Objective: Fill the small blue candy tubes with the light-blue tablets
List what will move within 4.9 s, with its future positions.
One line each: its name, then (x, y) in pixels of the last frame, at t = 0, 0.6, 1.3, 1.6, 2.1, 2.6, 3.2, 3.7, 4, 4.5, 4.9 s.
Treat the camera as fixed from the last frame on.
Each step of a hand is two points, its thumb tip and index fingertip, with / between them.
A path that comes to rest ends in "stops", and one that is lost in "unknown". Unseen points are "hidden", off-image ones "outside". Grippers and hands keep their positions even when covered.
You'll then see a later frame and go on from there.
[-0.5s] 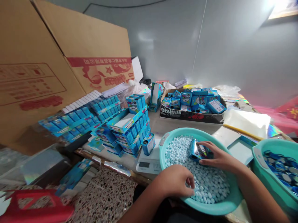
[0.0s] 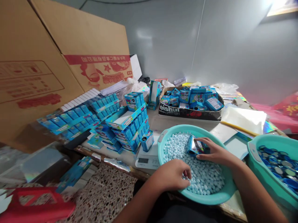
left hand: (188, 185)/(191, 182) (185, 181)/(190, 181) (186, 174)/(189, 175) (156, 141)/(157, 142) (147, 137)/(146, 137) (146, 137)/(148, 134) (189, 183)/(190, 177) (186, 176)/(192, 179) (154, 140)/(156, 139) (155, 136)/(157, 134) (147, 135)/(147, 132)

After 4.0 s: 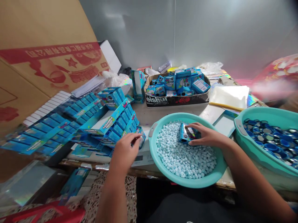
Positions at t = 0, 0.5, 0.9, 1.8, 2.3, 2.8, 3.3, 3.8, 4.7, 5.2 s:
left hand: (142, 138)/(145, 136) (142, 134)/(143, 131) (134, 134)/(133, 130) (205, 198)/(196, 177) (190, 176)/(192, 171) (185, 174)/(189, 171) (155, 147)/(159, 145) (143, 138)/(144, 136) (186, 169)/(189, 167) (143, 137)/(144, 132)

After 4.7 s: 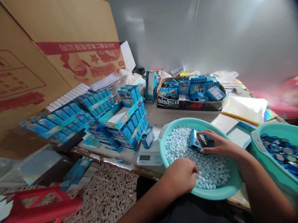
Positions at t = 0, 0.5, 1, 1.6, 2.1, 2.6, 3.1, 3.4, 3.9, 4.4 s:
small blue candy tube: (201, 141) (201, 139) (201, 140) (201, 139) (200, 131) (201, 137) stops
left hand: (198, 176)/(200, 174) (157, 137)/(157, 132) (145, 133)/(145, 130) (198, 161)/(195, 148) (195, 162)/(191, 148) (189, 158)/(191, 160) (195, 165)/(195, 167) (194, 170)/(193, 165) (192, 169)/(196, 168) (193, 166)/(197, 166)
right hand: (201, 150)/(196, 134) (201, 150)/(196, 133) (201, 149)/(196, 133) (200, 150)/(197, 130) (198, 140)/(197, 124) (198, 144)/(198, 131) (200, 145)/(198, 134) (201, 145)/(198, 134) (201, 144)/(199, 135) (203, 141)/(200, 135)

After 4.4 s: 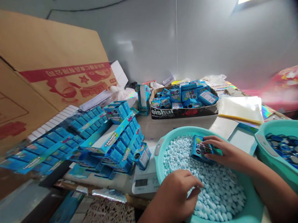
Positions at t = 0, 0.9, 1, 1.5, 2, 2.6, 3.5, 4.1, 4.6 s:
small blue candy tube: (142, 155) (142, 155) (142, 155) (142, 155) (142, 155) (142, 155) (142, 155) (117, 145) (104, 122)
left hand: (198, 191)/(203, 191) (187, 183)/(186, 175) (200, 197)/(196, 192) (198, 195)/(199, 194) (148, 164)/(152, 162) (132, 155)/(134, 150) (122, 160)/(125, 150) (111, 146)/(110, 128) (103, 105)/(94, 109)

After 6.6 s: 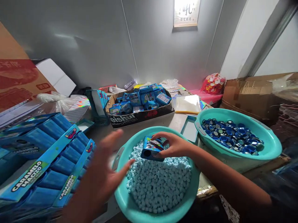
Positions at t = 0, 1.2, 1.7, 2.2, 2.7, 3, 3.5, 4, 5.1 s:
small blue candy tube: (154, 149) (139, 140) (141, 142) (142, 144) (144, 148) (142, 150) (140, 150) stops
handful of light-blue tablets: hidden hidden (150, 167) (148, 162) (135, 132) (135, 134) (134, 139) (136, 138) (136, 136)
left hand: (134, 156)/(124, 131) (142, 145)/(136, 138) (142, 148)/(140, 142) (141, 149)/(138, 144) (146, 157)/(143, 149) (146, 158)/(145, 147) (145, 153)/(147, 145) (144, 153)/(146, 142) (144, 153)/(147, 141)
right hand: (157, 157)/(151, 142) (158, 190)/(147, 163) (154, 179)/(144, 166) (144, 174)/(140, 167) (127, 125)/(135, 122) (128, 126)/(137, 123) (128, 128)/(134, 127) (131, 128)/(137, 127) (133, 128)/(138, 130)

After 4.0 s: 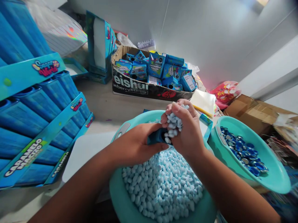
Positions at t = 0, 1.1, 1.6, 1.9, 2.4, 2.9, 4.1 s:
handful of light-blue tablets: (173, 125) (177, 123) (175, 124) (175, 125) (174, 133) (172, 136) (172, 136)
right hand: (173, 106)/(178, 108) (179, 108)/(181, 114) (179, 107)/(180, 114) (181, 109)/(181, 116) (183, 107)/(181, 118) (183, 109)/(175, 114) (192, 103)/(169, 104)

